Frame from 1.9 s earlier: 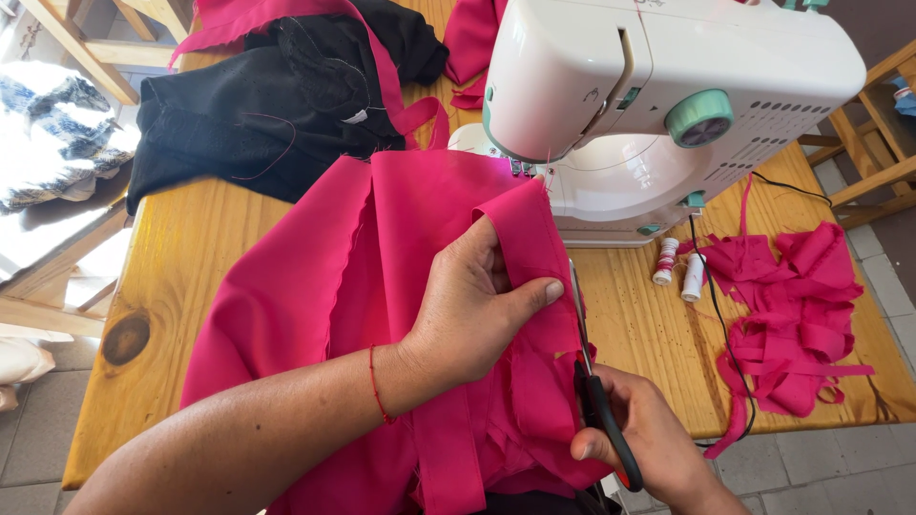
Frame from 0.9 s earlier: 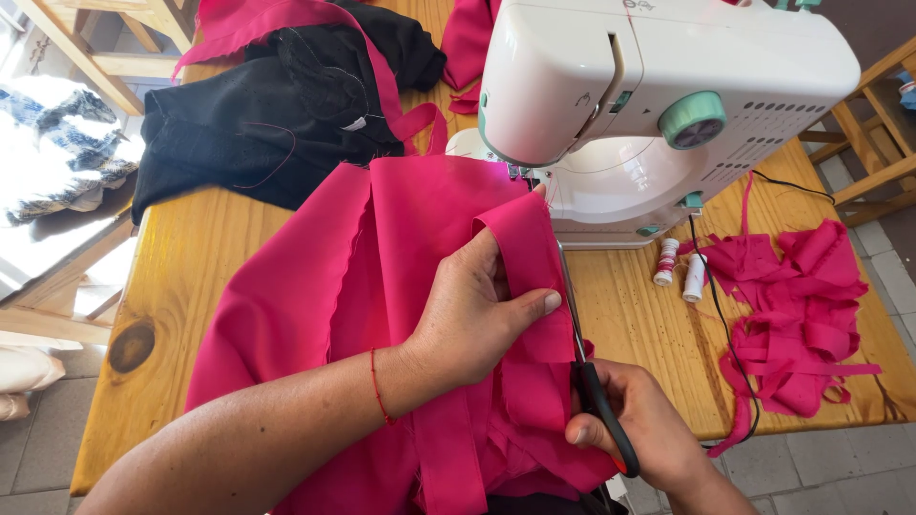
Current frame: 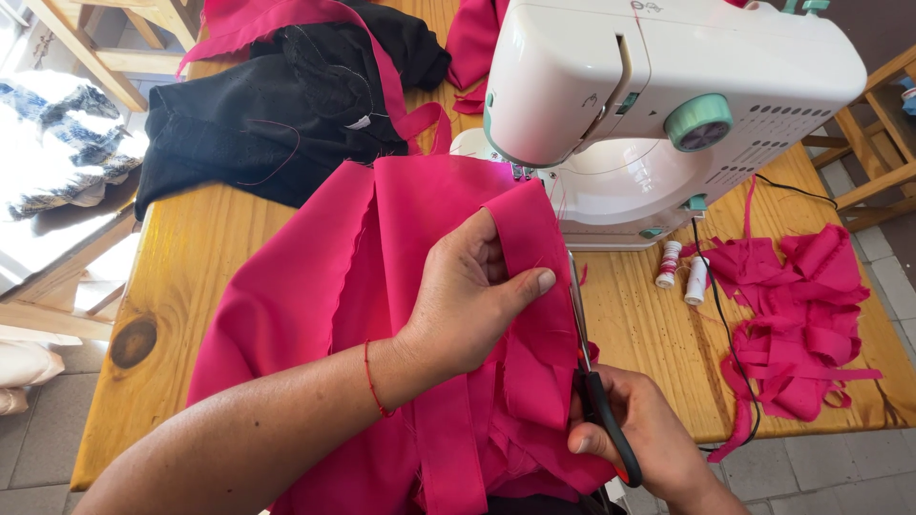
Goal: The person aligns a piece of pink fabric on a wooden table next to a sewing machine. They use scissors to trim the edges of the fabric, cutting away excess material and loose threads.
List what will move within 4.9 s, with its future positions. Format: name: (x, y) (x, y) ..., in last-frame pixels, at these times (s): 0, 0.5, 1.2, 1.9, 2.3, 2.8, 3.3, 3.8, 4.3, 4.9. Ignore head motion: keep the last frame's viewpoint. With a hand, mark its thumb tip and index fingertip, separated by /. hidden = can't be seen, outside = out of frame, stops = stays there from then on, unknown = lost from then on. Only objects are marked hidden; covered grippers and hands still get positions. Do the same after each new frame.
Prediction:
left hand: (553, 275)/(544, 220) (557, 284)/(548, 241) (559, 295)/(557, 240) (571, 285)/(560, 229) (553, 267)/(543, 212) (559, 282)/(554, 219) (561, 285)/(558, 216) (566, 299)/(565, 224) (560, 266)/(546, 197) (560, 283)/(554, 227)
right hand: (568, 439)/(583, 422) (564, 430)/(590, 414) (566, 432)/(586, 416) (553, 426)/(588, 421) (556, 436)/(573, 423) (558, 430)/(572, 414) (555, 430)/(574, 421) (557, 427)/(572, 415) (551, 429)/(574, 418) (563, 437)/(570, 410)

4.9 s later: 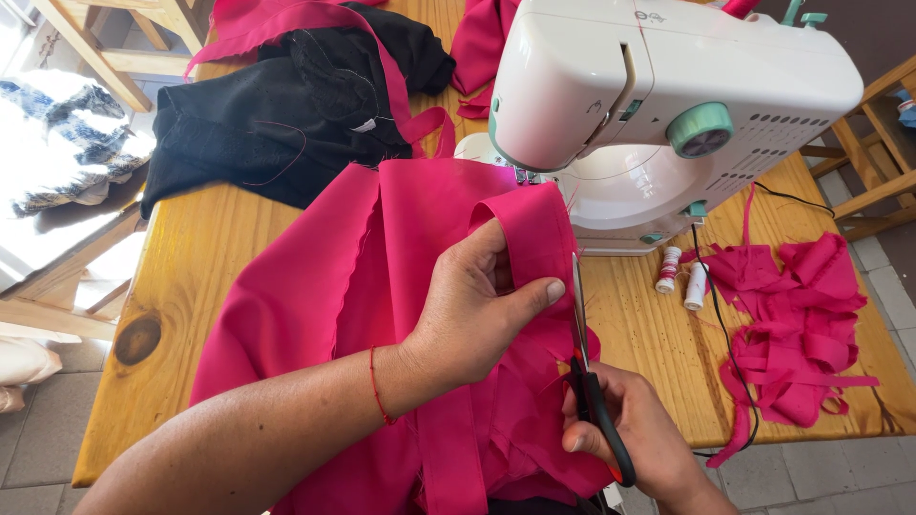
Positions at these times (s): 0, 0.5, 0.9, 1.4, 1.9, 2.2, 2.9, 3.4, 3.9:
left hand: (563, 286)/(558, 231) (563, 288)/(561, 236) (567, 300)/(565, 257) (564, 273)/(558, 215) (558, 274)/(553, 216) (561, 279)/(554, 219) (566, 296)/(563, 249) (566, 298)/(563, 254) (558, 272)/(555, 213)
right hand: (564, 439)/(570, 413) (555, 430)/(571, 420) (557, 434)/(566, 413) (551, 429)/(569, 420) (545, 431)/(564, 422) (549, 435)/(563, 420) (553, 432)/(562, 416) (547, 427)/(562, 419) (544, 435)/(562, 427)

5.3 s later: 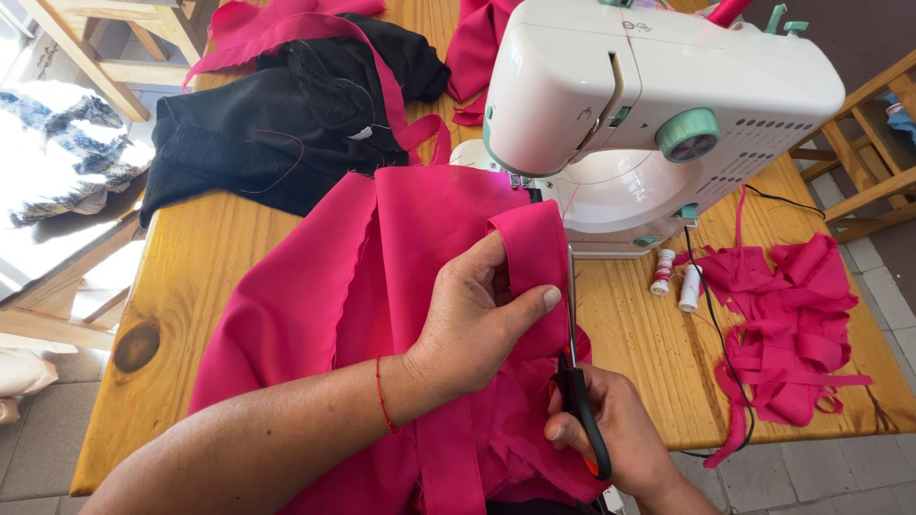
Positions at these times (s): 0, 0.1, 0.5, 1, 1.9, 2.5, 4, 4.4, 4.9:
left hand: (556, 292)/(554, 246) (555, 293)/(554, 245) (562, 303)/(558, 270) (561, 305)/(561, 271) (559, 286)/(550, 226) (560, 287)/(551, 227) (549, 274)/(546, 221) (554, 278)/(547, 212) (553, 282)/(552, 222)

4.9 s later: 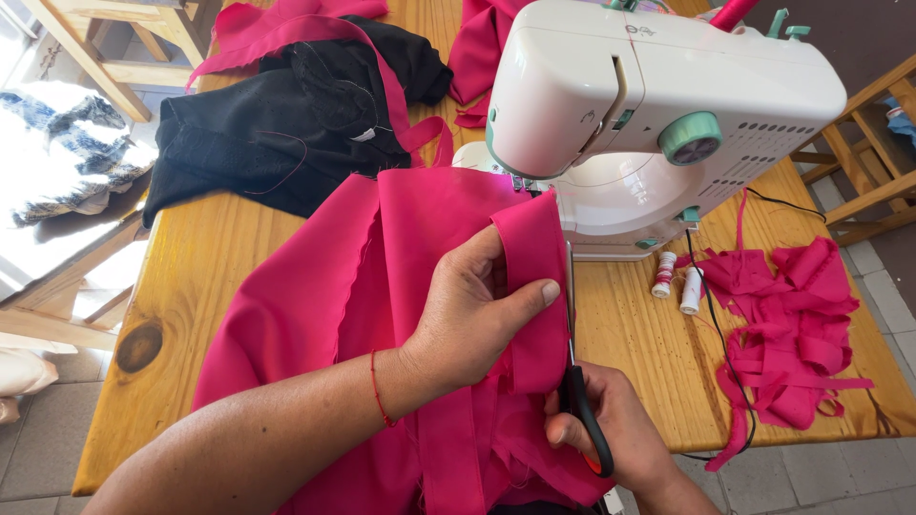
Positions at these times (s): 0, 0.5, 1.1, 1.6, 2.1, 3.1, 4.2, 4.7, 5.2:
black-handled scissors: (572, 365) (575, 363) (694, 364) (650, 330) (663, 329) (678, 310) (549, 311) (579, 369) (563, 369)
long pink fabric strip: (534, 257) (541, 265) (521, 239) (481, 253) (478, 314) (517, 255) (505, 226) (481, 207) (479, 212)
left hand: (556, 284)/(555, 225) (561, 295)/(561, 236) (550, 265)/(538, 207) (505, 189)/(476, 122) (422, 184)/(466, 132) (503, 203)/(476, 122) (517, 247)/(524, 203) (500, 228)/(473, 160) (504, 228)/(488, 168)
right hand: (550, 429)/(557, 416) (549, 422)/(557, 420) (692, 467)/(622, 432) (557, 377)/(580, 364) (582, 380)/(597, 370) (602, 377)/(603, 358) (499, 376)/(536, 364) (613, 464)/(580, 440) (590, 456)/(565, 437)

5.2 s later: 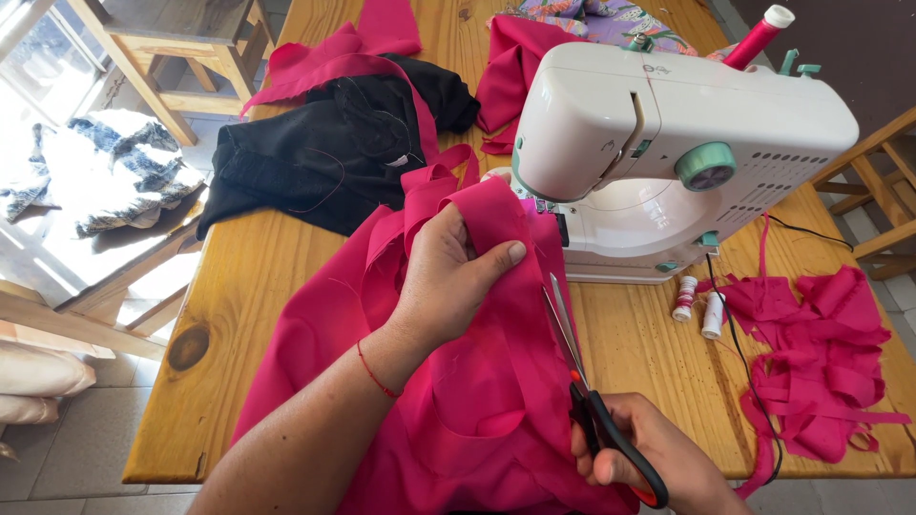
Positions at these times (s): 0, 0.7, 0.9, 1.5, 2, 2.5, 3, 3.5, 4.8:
black-handled scissors: (580, 383) (583, 381) (577, 371) (569, 362) stops
left hand: (524, 244)/(511, 189) (529, 256)/(507, 205) (535, 269)/(509, 180) (531, 268)/(511, 221) (533, 268)/(512, 186) (520, 254)/(508, 206) (528, 265)/(515, 221) stops
right hand: (605, 467)/(581, 452) (584, 458)/(590, 434) (580, 439)/(589, 423) (561, 422)/(585, 411) (553, 420)/(581, 413) (559, 428)/(588, 418) (558, 417)/(577, 405) (554, 415)/(578, 405) (561, 425)/(580, 410)

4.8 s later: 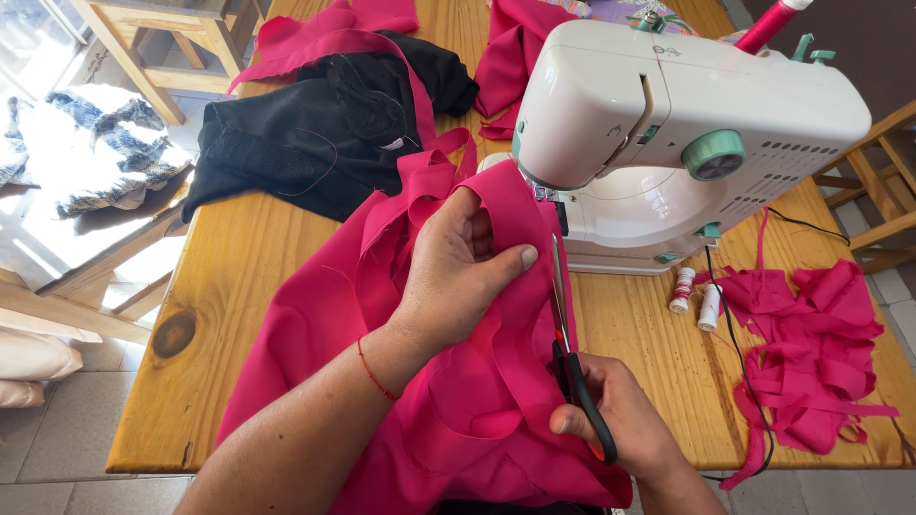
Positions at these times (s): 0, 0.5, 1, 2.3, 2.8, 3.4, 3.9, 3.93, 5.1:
long pink fabric strip: (517, 223) (520, 225) (521, 224) (515, 220) (515, 221) (504, 212) stops
left hand: (534, 254)/(518, 211) (536, 256)/(519, 219) (536, 257)/(515, 225) (538, 251)/(518, 183) (535, 253)/(520, 196) (527, 242)/(513, 186) (524, 240)/(511, 184) (523, 240)/(510, 184) (527, 247)/(514, 197)
right hand: (559, 418)/(577, 402) (544, 405)/(576, 396) (536, 402)/(577, 400) (538, 401)/(553, 386) (532, 398)/(573, 396) (542, 411)/(557, 396) (545, 411)/(557, 391) (545, 412)/(555, 391) (542, 405)/(563, 391)

